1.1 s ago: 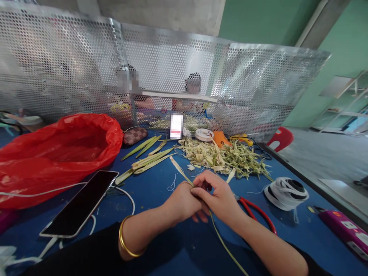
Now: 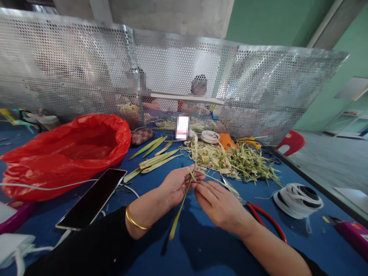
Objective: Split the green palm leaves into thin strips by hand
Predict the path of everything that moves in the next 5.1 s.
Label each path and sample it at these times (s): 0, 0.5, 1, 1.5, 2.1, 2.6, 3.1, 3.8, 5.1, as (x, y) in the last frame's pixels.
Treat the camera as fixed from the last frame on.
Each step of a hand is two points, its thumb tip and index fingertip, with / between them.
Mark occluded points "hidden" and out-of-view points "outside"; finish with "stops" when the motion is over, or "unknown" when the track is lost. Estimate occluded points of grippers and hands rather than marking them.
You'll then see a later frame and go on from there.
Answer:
split green palm leaf: (192, 175) (191, 170) (202, 178) (207, 178) (200, 171) (203, 177) (211, 176) (201, 172) (204, 173)
left hand: (195, 165)/(201, 169) (192, 164)/(198, 166) (206, 169)/(208, 175) (210, 175)/(213, 178) (204, 172)/(203, 173) (208, 178)/(202, 177) (213, 186)/(215, 184) (203, 170)/(199, 170) (204, 177)/(203, 176)
right hand: (200, 200)/(194, 193) (200, 200)/(192, 192) (214, 183)/(210, 183) (211, 173)/(214, 178) (209, 175)/(209, 181) (209, 187)/(201, 185) (214, 176)/(216, 183) (210, 182)/(207, 184) (216, 185)/(225, 199)

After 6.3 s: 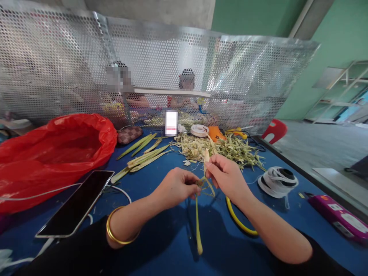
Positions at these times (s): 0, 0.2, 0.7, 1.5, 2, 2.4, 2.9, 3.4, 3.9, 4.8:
split green palm leaf: (202, 182) (204, 195) (205, 199) (196, 178) (191, 169) (190, 166) (187, 167) (187, 169) (193, 169) (190, 164)
left hand: (199, 191)/(204, 194) (199, 203)/(204, 208) (208, 206)/(207, 209) (202, 179)/(199, 184) (196, 168)/(194, 173) (194, 163)/(195, 169) (195, 163)/(193, 167) (195, 164)/(192, 166) (197, 167)/(196, 169) (190, 160)/(191, 164)
right hand: (207, 164)/(210, 172) (203, 168)/(207, 176) (210, 158)/(211, 164) (200, 164)/(202, 174) (208, 155)/(206, 159) (186, 180)/(182, 179) (179, 195)/(182, 203) (181, 192)/(183, 204) (201, 166)/(201, 170) (206, 158)/(204, 168)

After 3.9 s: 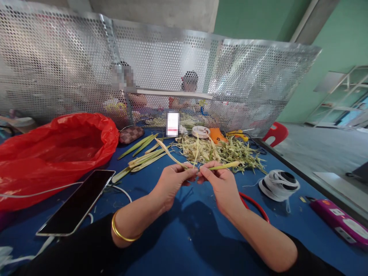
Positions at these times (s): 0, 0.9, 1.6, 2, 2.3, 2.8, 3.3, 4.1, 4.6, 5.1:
split green palm leaf: (194, 170) (192, 165) (205, 190) (201, 183) (199, 177) (202, 180) (195, 166) (193, 168) (191, 163) (195, 167)
left hand: (199, 168)/(197, 170) (192, 161)/(192, 165) (212, 197)/(208, 206) (208, 184)/(207, 190) (204, 171)/(205, 181) (207, 179)/(208, 185) (195, 164)/(200, 170) (199, 168)/(198, 166) (196, 167)/(193, 163) (198, 167)/(198, 168)
right hand: (202, 167)/(203, 171) (207, 159)/(206, 169) (200, 173)/(206, 179) (210, 163)/(210, 171) (206, 164)/(207, 177) (206, 164)/(208, 172) (209, 157)/(208, 160) (192, 179)/(194, 187) (197, 179)/(199, 186) (196, 176)/(195, 182)

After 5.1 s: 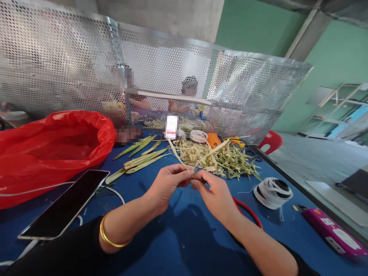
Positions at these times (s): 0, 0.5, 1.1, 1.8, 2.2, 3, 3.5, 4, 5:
split green palm leaf: (193, 171) (193, 174) (196, 180) (196, 189) (193, 175) (193, 173) (192, 176) (191, 177) (190, 171)
left hand: (195, 172)/(195, 173) (197, 174)/(195, 179) (204, 187)/(203, 196) (202, 204)/(204, 212) (194, 170)/(198, 178) (194, 171)/(196, 177) (193, 174)/(196, 182) (194, 172)/(195, 184) (192, 169)/(193, 172)
right hand: (193, 181)/(192, 186) (196, 182)/(200, 194) (196, 179)/(195, 182) (194, 183)/(199, 189) (205, 171)/(206, 179) (200, 176)/(199, 177) (198, 178)/(195, 182) (197, 180)/(190, 179) (194, 182)/(195, 187)

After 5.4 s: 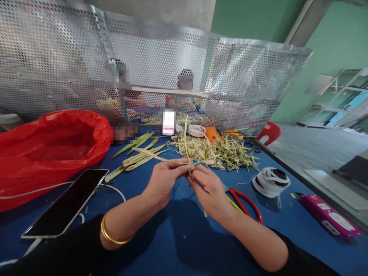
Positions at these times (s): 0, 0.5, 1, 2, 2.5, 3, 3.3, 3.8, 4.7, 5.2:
split green palm leaf: (190, 166) (188, 165) (189, 164) (197, 181) (195, 181) (189, 168) (189, 168) (196, 172) (191, 164) (188, 167)
left hand: (193, 167)/(191, 165) (191, 166)/(189, 163) (190, 161)/(192, 165) (202, 188)/(201, 199) (199, 188)/(200, 196) (192, 166)/(194, 169) (191, 166)/(192, 167) (198, 173)/(199, 176) (193, 165)/(192, 163) (193, 168)/(187, 164)
right hand: (190, 178)/(194, 190) (187, 181)/(191, 192) (196, 171)/(194, 176) (196, 171)/(202, 179) (197, 171)/(196, 177) (197, 173)/(198, 178) (201, 171)/(201, 177) (197, 166)/(193, 169) (190, 175)/(193, 180) (191, 181)/(198, 190)

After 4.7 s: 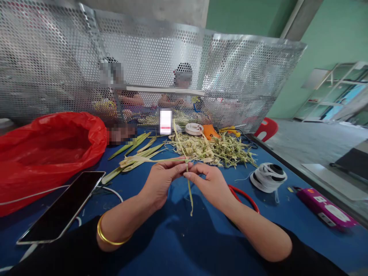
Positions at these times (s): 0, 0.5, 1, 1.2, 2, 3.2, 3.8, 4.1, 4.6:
split green palm leaf: (187, 163) (185, 166) (188, 164) (187, 164) (186, 165) (189, 174) (185, 169) (183, 173) (181, 176)
left hand: (189, 164)/(188, 162) (189, 167)/(183, 163) (188, 167)/(187, 162) (188, 165)/(191, 163) (187, 163)/(188, 166) (193, 180)/(194, 179) (190, 169)/(188, 173) (188, 186)/(192, 193) unknown
right hand: (187, 174)/(190, 179) (188, 180)/(195, 188) (196, 165)/(192, 168) (197, 165)/(192, 170) (199, 167)/(194, 172) (193, 166)/(195, 174) (189, 171)/(191, 177) (188, 174)/(185, 174) (190, 175)/(186, 181)

